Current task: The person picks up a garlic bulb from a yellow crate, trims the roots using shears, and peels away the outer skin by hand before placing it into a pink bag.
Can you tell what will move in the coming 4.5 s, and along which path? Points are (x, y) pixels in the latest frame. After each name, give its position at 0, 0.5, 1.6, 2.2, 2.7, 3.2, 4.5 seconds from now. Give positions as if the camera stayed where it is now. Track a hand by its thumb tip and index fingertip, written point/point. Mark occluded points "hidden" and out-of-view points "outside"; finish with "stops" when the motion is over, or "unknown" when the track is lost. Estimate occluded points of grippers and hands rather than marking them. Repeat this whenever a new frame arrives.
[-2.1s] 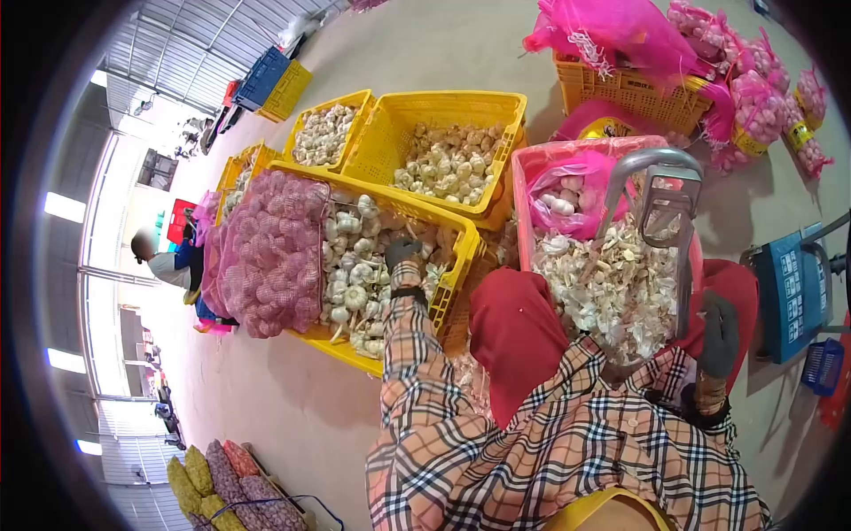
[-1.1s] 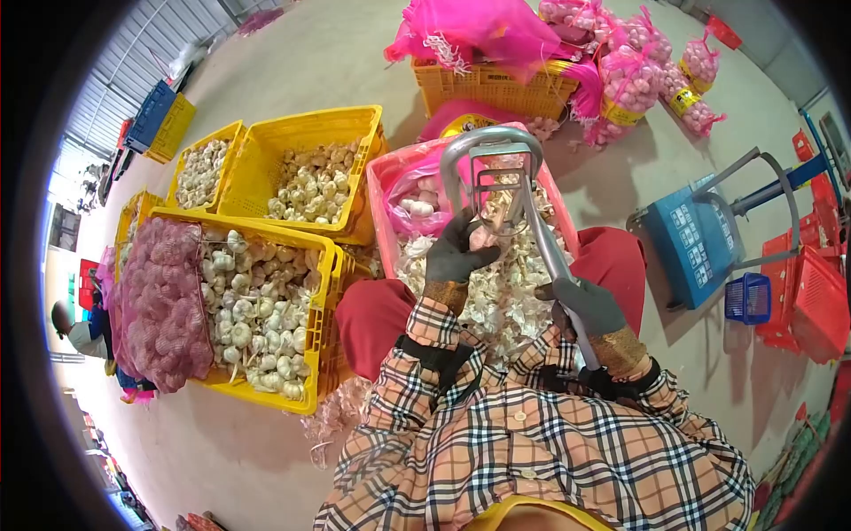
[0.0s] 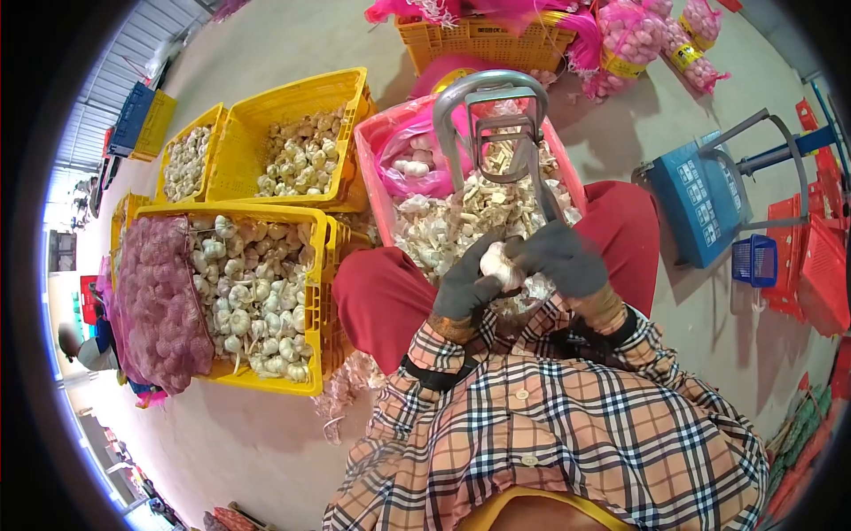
garlic bulb: (501, 265) (494, 220) (507, 211) (525, 268) (500, 274) stops
left hand: (500, 280)/(497, 235) (511, 243)/(481, 194) (530, 230)/(492, 192) (538, 300)/(517, 240) (486, 249)/(501, 244) (510, 265)/(504, 251) (515, 297)/(501, 257)
right hand: (526, 270)/(521, 232) (551, 247)/(554, 260) (539, 240)/(543, 242) (528, 283)/(519, 263) (521, 304)/(513, 273) (509, 282)/(510, 283) (545, 252)/(539, 246)

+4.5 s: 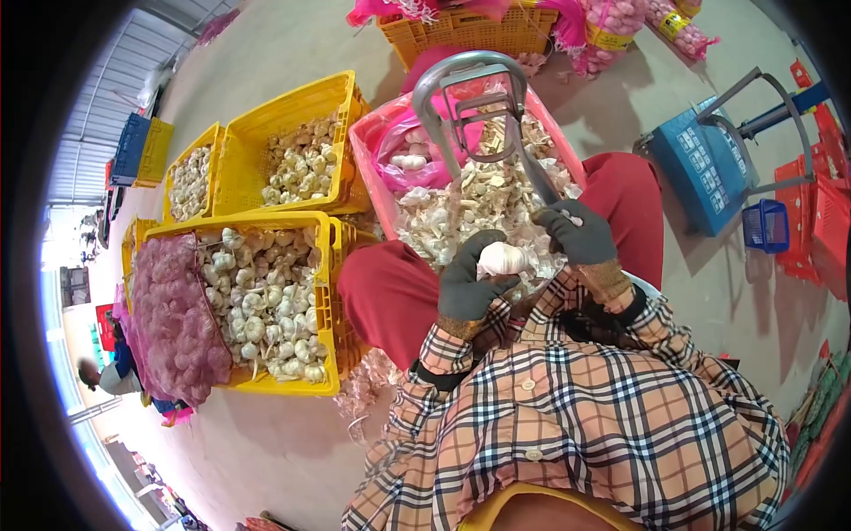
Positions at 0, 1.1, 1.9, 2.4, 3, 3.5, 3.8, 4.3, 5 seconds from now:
metal lever shears: (485, 119) (482, 117) (483, 124) (486, 112) (486, 112) (495, 116) (497, 117) (498, 108) (498, 120)
garlic bulb: (501, 260) (399, 154) hidden hidden hidden hidden hidden hidden hidden
garlic bulb: hidden hidden hidden (355, 266) (472, 248) (477, 217) (506, 195) (511, 194) (504, 184)
left hand: (515, 276)/(498, 237) (392, 167)/(394, 157) (299, 289)/(290, 293) (324, 264)/(332, 259) (474, 260)/(471, 219) (491, 221)/(469, 191) (518, 218)/(495, 165) (519, 208)/(506, 176) (504, 194)/(500, 167)
right hand: (541, 227)/(535, 223) (543, 214)/(542, 219) (541, 255)/(533, 244) (482, 258)/(474, 222) (497, 249)/(462, 208) (544, 212)/(550, 192) (555, 220)/(558, 221) (566, 226)/(566, 234) (549, 224)/(564, 219)

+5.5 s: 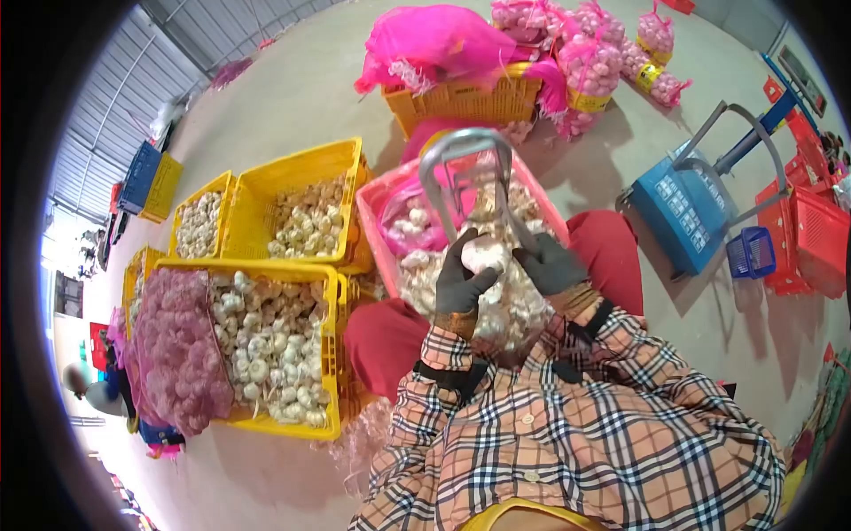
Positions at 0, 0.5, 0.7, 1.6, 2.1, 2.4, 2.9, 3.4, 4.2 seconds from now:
metal lever shears: (476, 179) (476, 182) (476, 182) (476, 182) (474, 183) (478, 183) (476, 189) (489, 207) (491, 211)
garlic bulb: (484, 255) (505, 291) (500, 289) (516, 298) (482, 296) (484, 301) (407, 220) hidden hidden
left hand: (496, 271)/(476, 234) (517, 313)/(492, 266) (509, 310)/(491, 266) (486, 290)/(479, 278) (490, 311)/(463, 266) (493, 320)/(472, 274) (410, 218)/(394, 211) (402, 227)/(376, 220) (369, 202)/(367, 207)
right hand: (520, 264)/(535, 255) (508, 290)/(501, 284) (508, 301)/(497, 291) (509, 315)/(513, 296) (524, 291)/(522, 282) (499, 306)/(497, 291) (530, 269)/(530, 269) (552, 263)/(549, 264) (547, 268)/(546, 268)

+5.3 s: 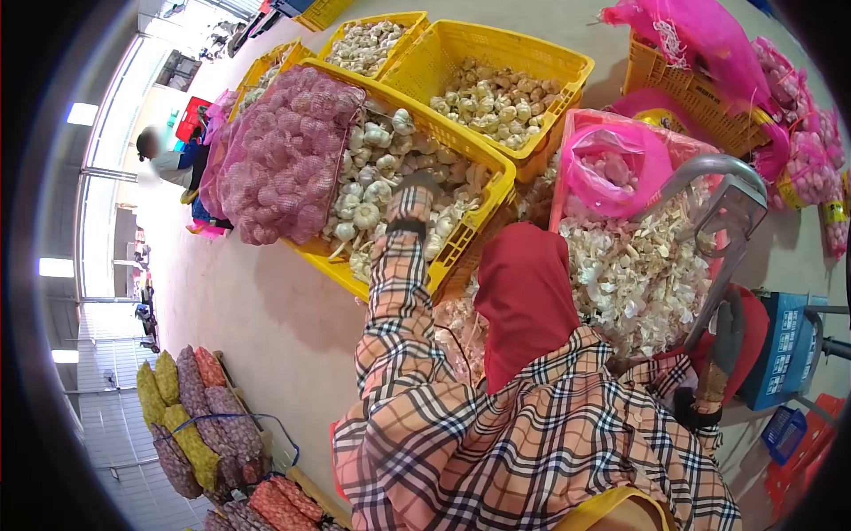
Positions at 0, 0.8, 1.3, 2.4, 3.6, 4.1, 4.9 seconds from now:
garlic bulb: hidden hidden (631, 255) (682, 249) (699, 268) (696, 264) (670, 309)
left hand: (467, 224)/(449, 210) (447, 231)/(443, 214) (631, 288)/(625, 234) (692, 270)/(680, 230) (703, 274)/(696, 262) (697, 267)/(691, 253) (673, 334)/(675, 280)
right hand: (726, 306)/(728, 290) (713, 314)/(718, 297) (699, 314)/(701, 305) (699, 304)/(697, 305) (726, 349)/(705, 360) (699, 317)/(690, 325) (677, 320)/(687, 298)

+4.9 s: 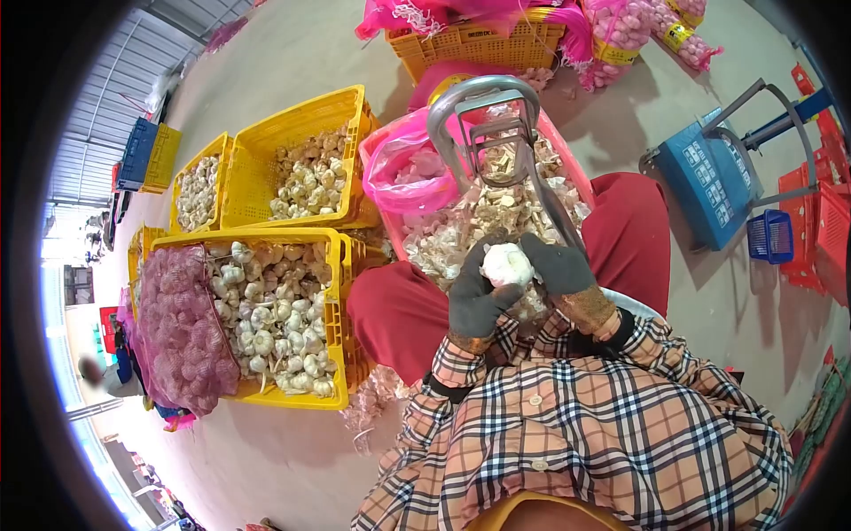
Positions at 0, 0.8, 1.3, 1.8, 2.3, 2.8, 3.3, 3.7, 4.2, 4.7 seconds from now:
metal lever shears: (500, 139) (500, 139) (500, 139) (500, 139) (499, 140) (516, 140) (521, 138) (506, 142) (497, 152) (498, 150)
garlic bulb: (507, 265) (500, 261) (517, 263) (500, 268) (403, 173) hidden hidden hidden hidden hidden
garlic bulb: hidden hidden hidden hidden hidden hidden (294, 292) (459, 259) (503, 228) (506, 225)
left hand: (518, 288)/(493, 237) (481, 254)/(481, 239) (483, 254)/(503, 255) (514, 278)/(496, 247) (402, 175)/(396, 162) (324, 253)/(333, 240) (293, 294)/(296, 279) (424, 238)/(460, 223) (500, 236)/(501, 209) (494, 225)/(507, 216)
right hand: (527, 267)/(522, 241) (488, 280)/(495, 244) (503, 279)/(502, 236) (511, 261)/(505, 238) (530, 243)/(523, 241) (576, 209)/(569, 191) (569, 217)/(568, 204) (555, 233)/(554, 218) (560, 261)/(561, 258) (563, 270)/(562, 269)

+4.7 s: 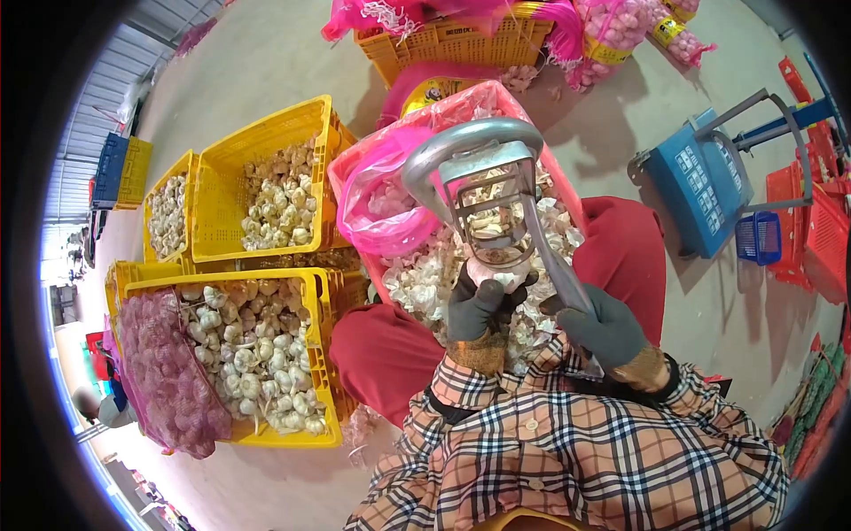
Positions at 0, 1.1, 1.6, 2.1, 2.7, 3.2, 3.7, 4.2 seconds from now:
metal lever shears: (491, 196) (482, 184) (482, 184) (482, 184) (485, 182) (483, 174) (495, 164) (485, 181)
garlic bulb: (497, 269) (486, 316) (491, 319) (485, 324) (422, 265) hidden hidden hidden
left hand: (486, 275)/(497, 255) (482, 305)/(484, 286) (465, 289)/(478, 292) (448, 295)/(479, 293) (441, 253)/(448, 247) (344, 273)/(336, 243) (297, 359)/(295, 352) (338, 346)/(312, 330)
right hand: (559, 315)/(555, 308) (498, 368)/(490, 361) (499, 337)/(494, 307) (503, 324)/(493, 305) (510, 279)/(498, 278) (568, 287)/(560, 273) (575, 252)/(570, 234) (424, 351)/(410, 334)

